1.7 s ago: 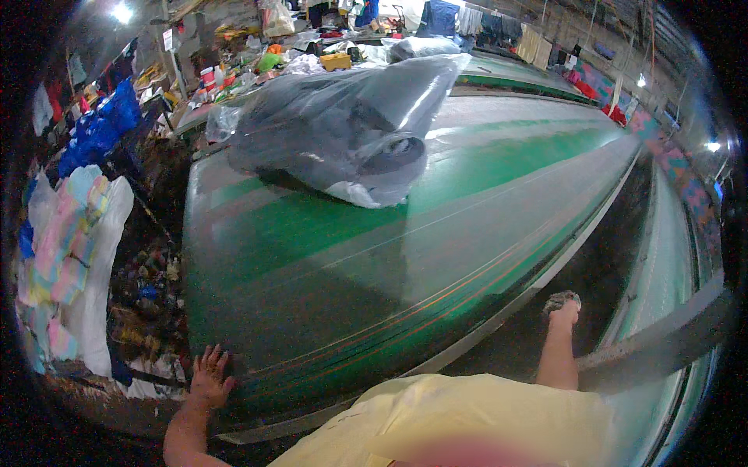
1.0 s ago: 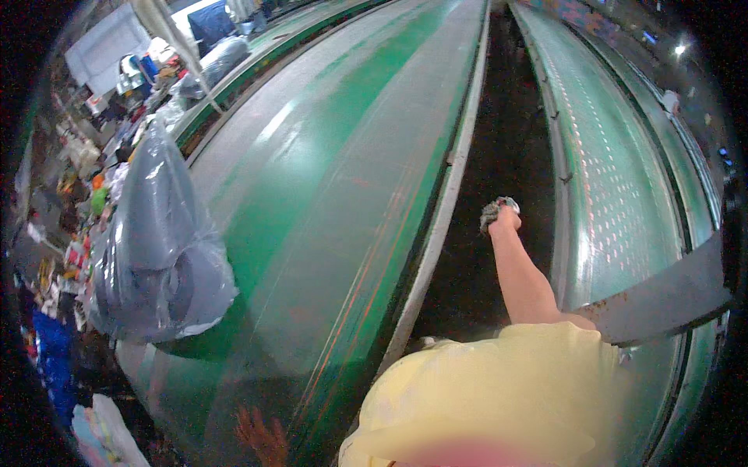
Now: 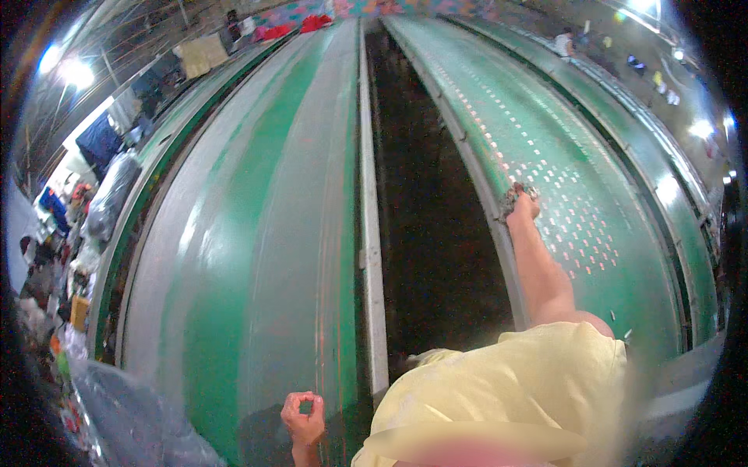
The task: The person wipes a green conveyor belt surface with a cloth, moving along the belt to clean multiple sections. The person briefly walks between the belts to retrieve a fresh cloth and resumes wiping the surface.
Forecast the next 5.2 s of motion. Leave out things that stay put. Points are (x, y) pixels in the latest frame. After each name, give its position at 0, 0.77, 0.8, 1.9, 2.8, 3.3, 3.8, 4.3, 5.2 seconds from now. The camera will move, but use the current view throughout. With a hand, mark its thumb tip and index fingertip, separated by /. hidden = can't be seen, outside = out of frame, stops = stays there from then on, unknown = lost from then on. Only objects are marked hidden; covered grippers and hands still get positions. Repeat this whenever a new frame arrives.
crumpled gray wiping cloth: (517, 198) (551, 208) (561, 208) (531, 169) (584, 260) (509, 156) (589, 317) (571, 179) (572, 349)
left hand: (316, 399)/(311, 399) (454, 181)/(470, 184) (459, 168)/(474, 175) (450, 121)/(457, 118) (495, 146)/(500, 136) (497, 146)/(502, 136) (494, 143)/(499, 134) stops
right hand: (519, 187)/(523, 188) (564, 204)/(567, 202) (567, 200)/(570, 199) (520, 161)/(531, 170) (580, 247)/(592, 259) (497, 158)/(508, 151) (583, 306)/(593, 319) (568, 172)/(577, 179) (570, 338)/(577, 353)

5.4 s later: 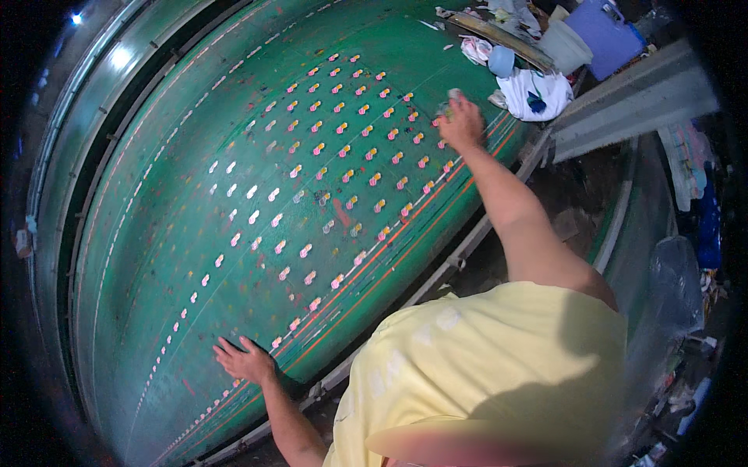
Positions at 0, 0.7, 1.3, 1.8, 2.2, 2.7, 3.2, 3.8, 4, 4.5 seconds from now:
crumpled gray wiping cloth: (452, 106) (287, 298) (176, 216) (176, 320) (294, 172) (188, 384) (266, 240) (228, 353) (332, 241) (208, 228)
left hand: (241, 338)/(218, 338) (208, 366)/(189, 366) (207, 382)/(192, 391) (208, 385)/(194, 393) (205, 376)/(190, 385) (189, 390)/(174, 390) (189, 399)/(177, 400) stops
right hand: (441, 119)/(451, 100) (306, 312)/(287, 300) (171, 235)/(170, 209) (188, 330)/(177, 321) (278, 186)/(289, 162) (203, 395)/(185, 382) (255, 250)/(258, 231) (248, 365)/(226, 358) (332, 256)/(327, 234) (198, 240)/(204, 218)

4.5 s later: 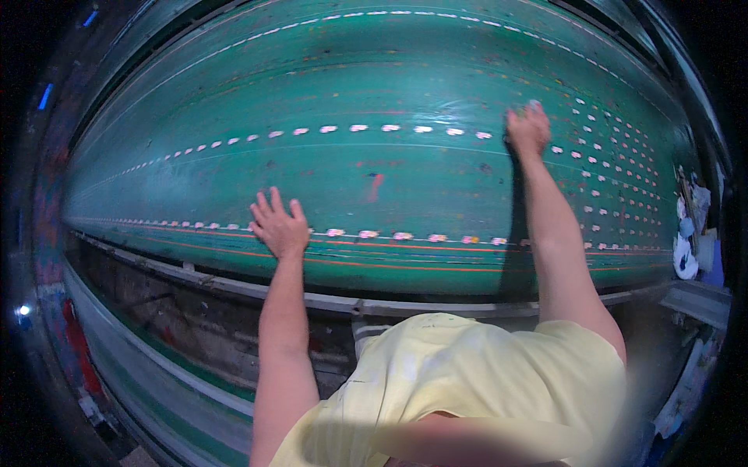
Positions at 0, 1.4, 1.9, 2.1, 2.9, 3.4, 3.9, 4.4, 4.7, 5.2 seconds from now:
crumpled gray wiping cloth: (526, 116) (276, 218) (343, 70) (248, 104) (429, 113) (188, 188) (294, 135) (171, 184) (260, 168) (228, 90)
right hand: (508, 111)/(526, 106) (289, 245)/(275, 219) (331, 81)/(340, 63) (248, 118)/(251, 100) (416, 122)/(430, 105) (192, 213)/(189, 194) (285, 143)/(296, 126) (172, 198)/(170, 181) (261, 186)/(257, 161) (223, 103)/(229, 85)

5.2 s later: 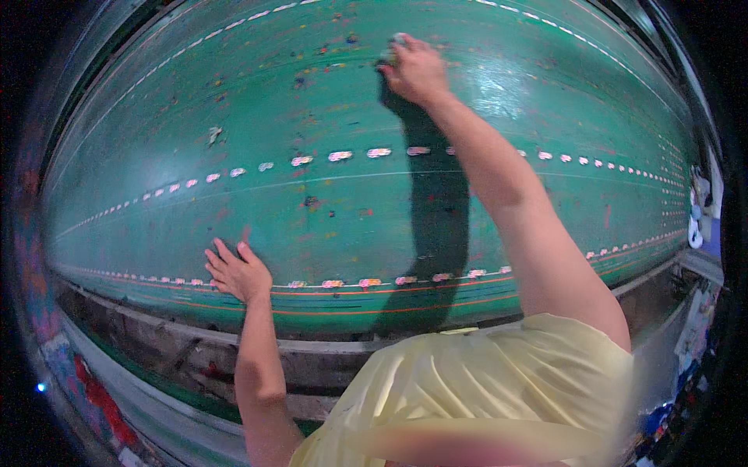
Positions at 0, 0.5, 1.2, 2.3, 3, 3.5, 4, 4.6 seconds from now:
crumpled gray wiping cloth: (396, 51) (310, 242) (267, 188) (251, 253) (529, 171) (188, 176) (296, 184) (152, 191)
left hand: (240, 245)/(215, 241) (239, 236)/(213, 233) (251, 219)/(226, 207) (173, 232)/(159, 229) (172, 237)/(157, 231) (184, 227)/(169, 219) (144, 230)/(132, 225) (142, 233)/(129, 227)
right hand: (384, 68)/(396, 45) (325, 269)/(303, 243) (264, 217)/(253, 192) (264, 275)/(247, 254) (511, 162)/(534, 155) (190, 195)/(187, 174) (298, 197)/(288, 170) (156, 209)/(148, 191)

